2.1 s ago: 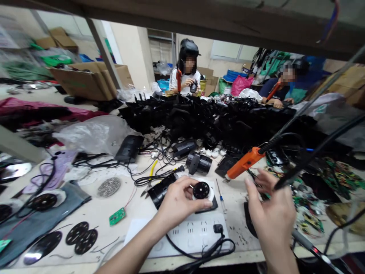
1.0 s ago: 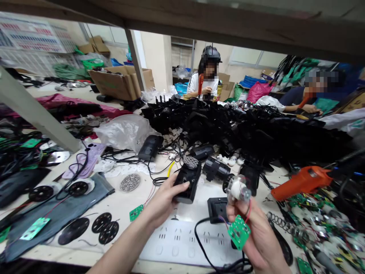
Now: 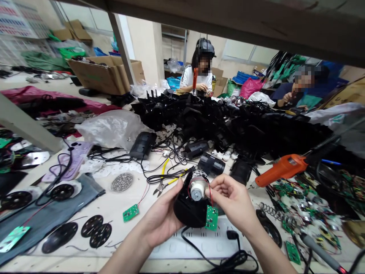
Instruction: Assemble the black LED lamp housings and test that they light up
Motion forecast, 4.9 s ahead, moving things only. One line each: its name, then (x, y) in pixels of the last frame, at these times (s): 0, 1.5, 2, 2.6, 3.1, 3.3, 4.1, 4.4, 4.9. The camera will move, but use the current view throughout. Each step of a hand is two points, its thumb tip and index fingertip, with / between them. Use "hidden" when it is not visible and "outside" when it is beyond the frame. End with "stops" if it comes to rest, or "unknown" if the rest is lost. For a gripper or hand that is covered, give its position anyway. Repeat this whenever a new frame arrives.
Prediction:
motor and disc module with wired green circuit board: (198, 190) (194, 193) (195, 192) (196, 194) (197, 193) (197, 193) (179, 181) (180, 181) (177, 184)
black lamp housing half with honeycomb lens: (190, 204) (189, 205) (192, 204) (193, 204) (195, 202) (195, 202) (177, 186) (180, 183) (175, 183)
left hand: (184, 178)/(199, 182) (184, 180)/(196, 186) (185, 180)/(196, 184) (188, 179)/(197, 184) (189, 179)/(197, 183) (189, 180)/(196, 182) (174, 169)/(179, 169) (174, 165)/(186, 164) (173, 171)/(173, 165)
right hand: (206, 189)/(210, 191) (207, 192)/(203, 192) (206, 190)/(204, 189) (207, 193)/(206, 195) (207, 190)/(209, 199) (208, 190)/(209, 200) (203, 207)/(198, 194) (189, 234)/(186, 210) (205, 212)/(198, 217)

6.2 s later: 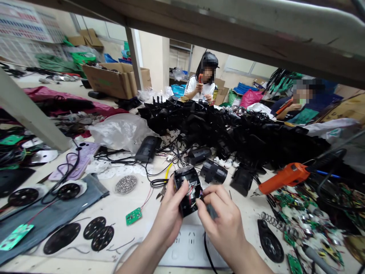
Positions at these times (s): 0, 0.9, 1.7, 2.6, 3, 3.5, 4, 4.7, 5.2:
motor and disc module with wired green circuit board: (190, 190) (190, 191) (179, 183) (187, 191) (187, 192) (188, 193) (195, 195) (193, 196) (190, 201)
black lamp housing half with honeycomb lens: (188, 191) (188, 190) (180, 182) (185, 188) (186, 188) (189, 193) (194, 195) (192, 197) (190, 201)
left hand: (188, 178)/(183, 168) (189, 178)/(181, 167) (184, 199)/(176, 166) (195, 204)/(173, 170) (194, 204)/(174, 170) (190, 206)/(187, 186) (192, 205)/(189, 197) (184, 183)/(196, 185) (184, 188)/(194, 189)
right hand: (204, 200)/(203, 210) (204, 204)/(194, 202) (198, 222)/(200, 212) (208, 200)/(203, 208) (205, 202)/(201, 205) (206, 212)/(199, 213) (208, 213)/(203, 214) (235, 186)/(231, 176) (235, 181)/(239, 172)

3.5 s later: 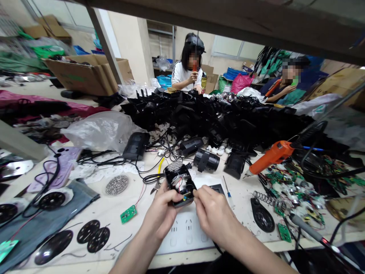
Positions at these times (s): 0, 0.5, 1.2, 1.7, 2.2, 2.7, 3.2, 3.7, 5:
motor and disc module with wired green circuit board: (180, 185) (186, 185) (184, 187) (183, 191) (187, 192) (187, 193) (187, 194) hidden hidden
black lamp housing half with honeycomb lens: (180, 185) (185, 185) (184, 188) (183, 191) (186, 192) (186, 194) (187, 195) (184, 201) (185, 198)
black lamp housing cover half: (235, 164) (235, 164) (235, 164) (229, 166) (237, 151) (228, 149) (223, 156) (191, 184) (195, 185)
left hand: (182, 197)/(178, 178) (184, 196)/(180, 188) (174, 176)/(187, 176) (175, 180)/(187, 180) (179, 177)/(191, 180) (181, 177)/(191, 184) (181, 178)/(191, 186) (183, 182)/(196, 187) (183, 180)/(199, 185)
right hand: (199, 200)/(192, 201) (200, 201)/(195, 203) (227, 171)/(222, 162) (228, 166)/(231, 158) (233, 162)/(239, 142) (224, 162)/(237, 135) (219, 170)/(228, 142) (193, 208)/(190, 164) (192, 208)/(190, 168)

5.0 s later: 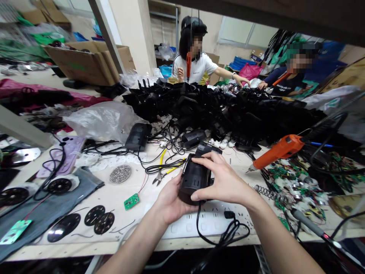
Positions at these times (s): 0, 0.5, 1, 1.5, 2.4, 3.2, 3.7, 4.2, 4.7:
black lamp housing half with honeycomb lens: (186, 189) (186, 191) (186, 192) (184, 191) (183, 192) (187, 200) (214, 228) outside outside
black lamp housing cover half: (196, 177) (196, 179) (196, 180) (195, 180) (192, 181) (201, 194) (230, 220) outside outside
left hand: (184, 171)/(200, 178) (186, 171)/(201, 179) (188, 171)/(201, 179) (186, 172)/(201, 177) (187, 174)/(194, 177) (201, 200)/(200, 177) (224, 253)/(217, 187) outside outside
right hand: (193, 199)/(191, 161) (196, 200)/(194, 161) (195, 201)/(193, 162) (193, 202)/(193, 162) (197, 180)/(192, 161) (201, 186)/(200, 168) (217, 247)/(231, 192) outside outside

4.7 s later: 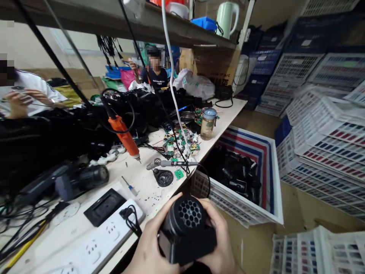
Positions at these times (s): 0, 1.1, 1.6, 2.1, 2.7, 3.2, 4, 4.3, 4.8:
black lamp housing half with honeycomb lens: (188, 219) hidden hidden (169, 232) (169, 230) stops
black lamp housing cover half: (191, 244) hidden hidden (176, 218) (176, 216) stops
right hand: (179, 255)/(187, 205) (149, 230)/(144, 222) (106, 229)/(128, 229) (183, 208)/(187, 228) (183, 213)/(185, 208) (183, 209)/(184, 203) stops

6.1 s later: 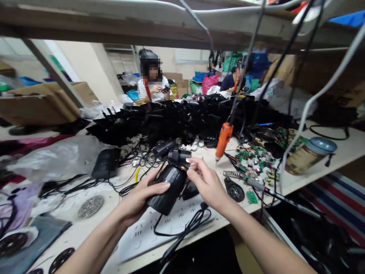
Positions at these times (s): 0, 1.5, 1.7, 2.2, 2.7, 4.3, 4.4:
orange electric screwdriver: (224, 141) (196, 152) (205, 150) (193, 165) (198, 175) (157, 167) (152, 163)
left hand: (171, 183)/(171, 166) (161, 184)/(166, 172) (162, 185)/(167, 173) (163, 186)/(168, 174) (164, 188)/(169, 174) (162, 188)/(159, 175) (163, 189)/(159, 177)
right hand: (190, 170)/(187, 162) (191, 145)/(178, 135) (203, 139)/(174, 142) (178, 159)/(160, 162) (167, 172)/(162, 178) (141, 157)/(129, 173) (142, 151)/(122, 166)

